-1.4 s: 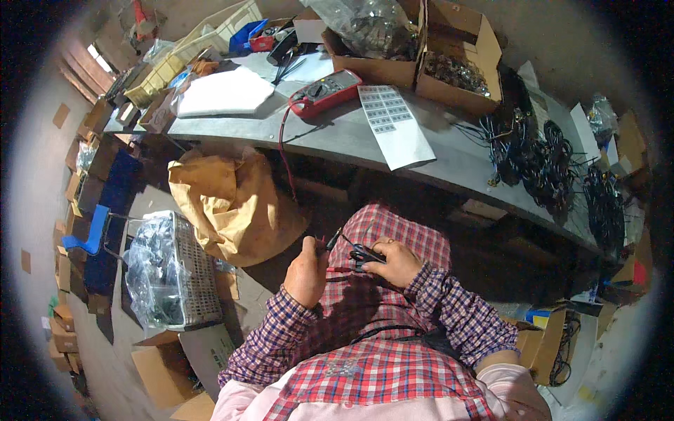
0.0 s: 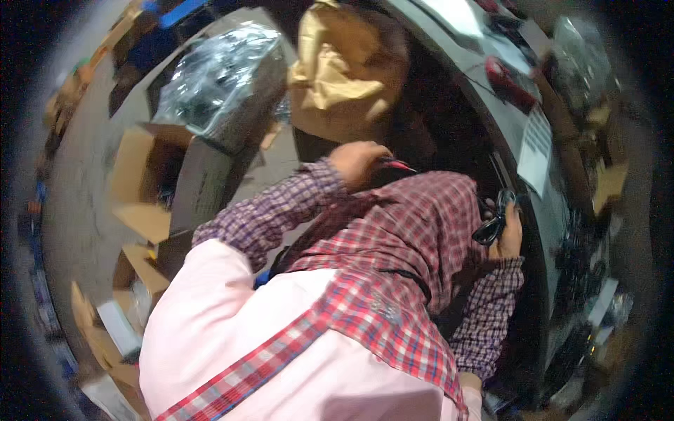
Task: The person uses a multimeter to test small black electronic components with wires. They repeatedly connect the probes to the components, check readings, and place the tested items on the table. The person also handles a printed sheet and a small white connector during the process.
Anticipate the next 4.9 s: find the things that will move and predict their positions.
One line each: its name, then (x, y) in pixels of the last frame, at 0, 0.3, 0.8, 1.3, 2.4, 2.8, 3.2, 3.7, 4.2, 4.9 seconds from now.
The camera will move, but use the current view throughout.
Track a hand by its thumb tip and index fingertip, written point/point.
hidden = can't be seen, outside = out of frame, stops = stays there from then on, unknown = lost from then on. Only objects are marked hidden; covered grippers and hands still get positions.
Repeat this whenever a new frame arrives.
red multimeter probe: (398, 165) (393, 154) (386, 138) (398, 136) (396, 140) (398, 140) (414, 159) (419, 164) (425, 169) (420, 157)
black multimeter probe: (383, 160) (375, 151) (364, 140) (375, 137) (375, 140) (373, 139) (390, 153) (396, 157) (410, 166) (406, 158)
bundled black power cable: (493, 221) (146, 181) hidden hidden hidden hidden hidden hidden hidden hidden
bundled black power cable: hidden hidden hidden hidden (542, 201) (539, 194) (458, 202) (433, 220) (420, 215) (445, 213)
left hand: (382, 164)/(388, 157) (388, 174)/(391, 161) (375, 146)/(380, 138) (386, 143)/(390, 136) (387, 146)/(391, 141) (387, 142)/(393, 138) (402, 159)/(409, 156) (404, 165)/(412, 157) (423, 191)/(423, 187) (419, 176)/(416, 176)
right hand: (500, 196)/(496, 190) (258, 147)/(286, 59) (550, 240)/(557, 234) (572, 210)/(576, 218) (551, 202)/(551, 198) (530, 194)/(540, 196) (465, 212)/(458, 209) (447, 220)/(440, 221) (433, 209)/(432, 205) (447, 219)/(445, 199)

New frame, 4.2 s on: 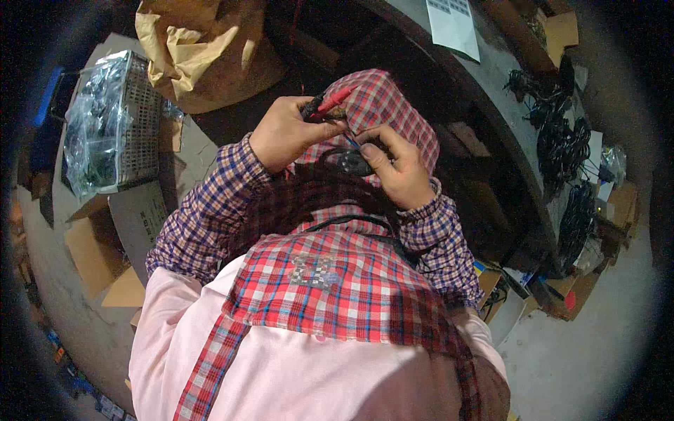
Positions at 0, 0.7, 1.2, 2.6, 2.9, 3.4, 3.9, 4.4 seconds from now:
red multimeter probe: (333, 100) (320, 88) (322, 93) (376, 149) (374, 149) (378, 142) (358, 147) (346, 147)
black multimeter probe: (312, 106) (301, 98) (302, 110) (342, 177) (342, 176) (346, 180) (327, 174) (324, 168)
bundled black power cable: (352, 161) (384, 144) (403, 134) (389, 152) (388, 153) (390, 153) (383, 156) (379, 156)
left hand: (342, 130)/(341, 122) (328, 113)/(327, 112) (324, 123)/(329, 114) (337, 150)/(364, 134) (336, 148)/(368, 133) (340, 154)/(368, 135) (320, 148)/(349, 129) (312, 153)/(327, 136)
right hand: (364, 148)/(362, 140) (388, 154)/(377, 125) (426, 123)/(388, 125) (376, 170)/(388, 140) (378, 168)/(388, 141) (379, 168)/(388, 142) (386, 169)/(393, 147) (381, 169)/(388, 148)

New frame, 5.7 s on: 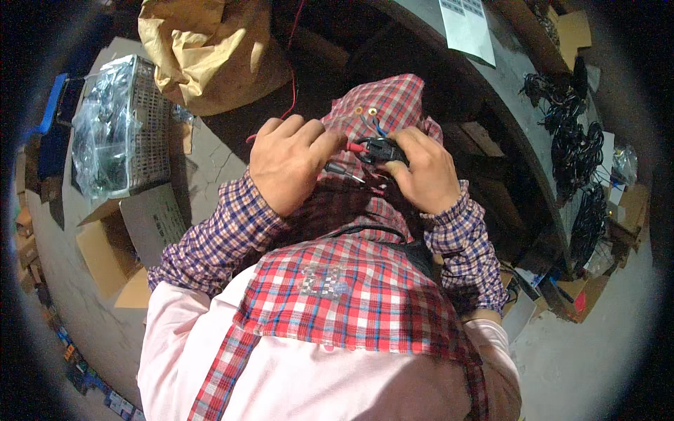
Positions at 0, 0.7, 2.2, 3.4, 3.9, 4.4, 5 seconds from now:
red multimeter probe: (353, 147) (341, 165) (317, 183) (326, 174) (328, 175) (313, 178) (237, 142)
black multimeter probe: (336, 168) (214, 88) (310, 111) (325, 105) (327, 104) (258, 111) (213, 144)
bundled black power cable: (380, 151) (403, 162) (360, 169) (344, 164) (345, 163) (358, 160) (457, 134)
left hand: (324, 152)/(337, 136) (233, 83)/(228, 66) (313, 118)/(306, 106) (320, 110)/(309, 100) (321, 111)/(307, 101) (274, 120)/(271, 108) (230, 150)/(221, 145)
right hand: (392, 163)/(394, 139) (420, 172)/(414, 152) (379, 166)/(377, 156) (372, 160)/(370, 151) (375, 161)/(372, 151) (389, 169)/(388, 154) (459, 118)/(465, 96)

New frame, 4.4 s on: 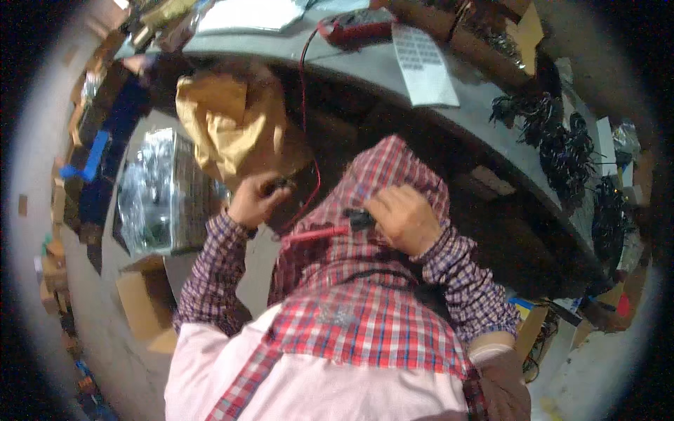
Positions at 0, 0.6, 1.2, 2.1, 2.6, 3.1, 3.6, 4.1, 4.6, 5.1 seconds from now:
red multimeter probe: (319, 233) (262, 210) (292, 182) (274, 156) (278, 157) (346, 171) (287, 156) (335, 198) (308, 161) (333, 203)
black multimeter probe: (276, 185) (244, 211) (283, 197) (260, 175) (263, 178) (330, 189) (266, 171) (312, 197) (289, 179) (315, 208)
bundled black power cable: (362, 219) (405, 172) (120, 358) hidden hidden hidden hidden hidden hidden hidden
bundled black power cable: hidden hidden hidden hidden (506, 132) (373, 169) (314, 149) (329, 222) (390, 196) (401, 199)
left hand: (288, 191)/(286, 182) (256, 215)/(251, 212) (296, 205)/(290, 193) (271, 181)/(273, 163) (276, 179)/(280, 162) (352, 201)/(348, 188) (286, 174)/(288, 170) (327, 203)/(327, 207) (297, 183)/(297, 173) (315, 213)/(325, 195)
right hand: (381, 219)/(375, 206) (431, 162)/(432, 142) (281, 145)/(278, 98) (494, 83)/(512, 95) (513, 139)/(497, 125) (373, 175)/(361, 171) (346, 207)/(349, 192) (357, 221)/(350, 206) (397, 203)/(387, 189) (395, 212)/(395, 196)

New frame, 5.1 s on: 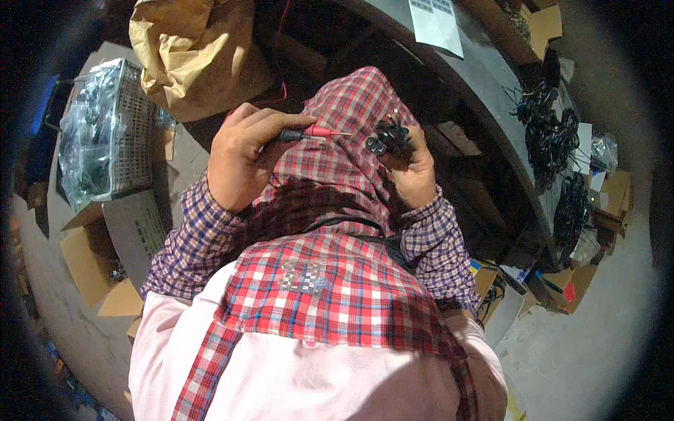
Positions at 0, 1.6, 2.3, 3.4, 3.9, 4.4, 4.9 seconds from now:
red multimeter probe: (316, 132) (347, 133) (343, 141) (324, 124) (316, 121) (325, 81) (332, 74)
black multimeter probe: (292, 135) (345, 148) (334, 146) (303, 119) (297, 108) (303, 107) (309, 100)
bundled black power cable: (390, 139) (386, 137) (371, 144) (370, 131) (367, 137) (369, 130) (373, 125)
left hand: (289, 142)/(307, 120) (323, 140)/(350, 123) (318, 138)/(328, 126) (294, 128)/(289, 113) (289, 120)/(281, 103) (292, 121)/(282, 105) (297, 111)/(290, 96)
right hand: (379, 152)/(383, 134) (383, 156)/(384, 138) (378, 163)/(382, 145) (392, 150)/(390, 129) (380, 154)/(383, 126) (377, 145)/(381, 129) (373, 142)/(389, 119)

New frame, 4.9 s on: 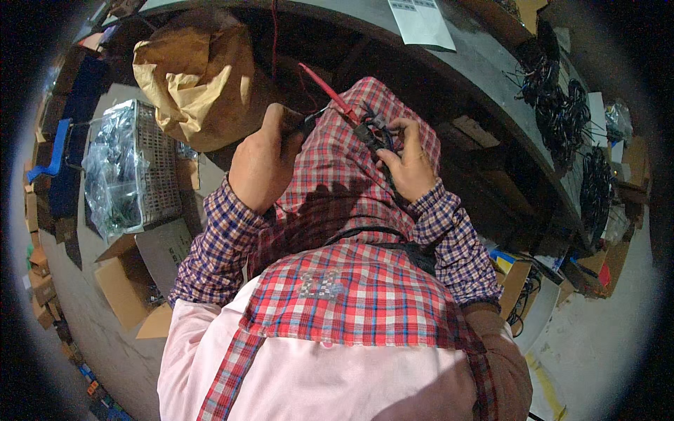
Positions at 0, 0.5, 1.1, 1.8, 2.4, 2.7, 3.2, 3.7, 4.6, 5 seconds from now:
red multimeter probe: (330, 92) (338, 86) (365, 68) (345, 68) (334, 62) (331, 57) (334, 53) (280, 95) (277, 91) (279, 107)
black multimeter probe: (307, 122) (308, 120) (309, 118) (333, 80) (360, 98) (354, 95) (347, 105) (330, 102) (309, 112) (317, 114)
bundled black power cable: (378, 135) (379, 131) (389, 123) (384, 119) (379, 116) (378, 112) (370, 105) (358, 136) (345, 138) (351, 132)
right hand: (381, 150)/(392, 126) (387, 147)/(390, 121) (394, 140)/(398, 115) (389, 138)/(406, 113) (382, 135)/(403, 99) (387, 135)/(401, 94) (375, 125)/(387, 100) (376, 124)/(375, 117) (361, 134)/(362, 128) (371, 132)/(373, 130)

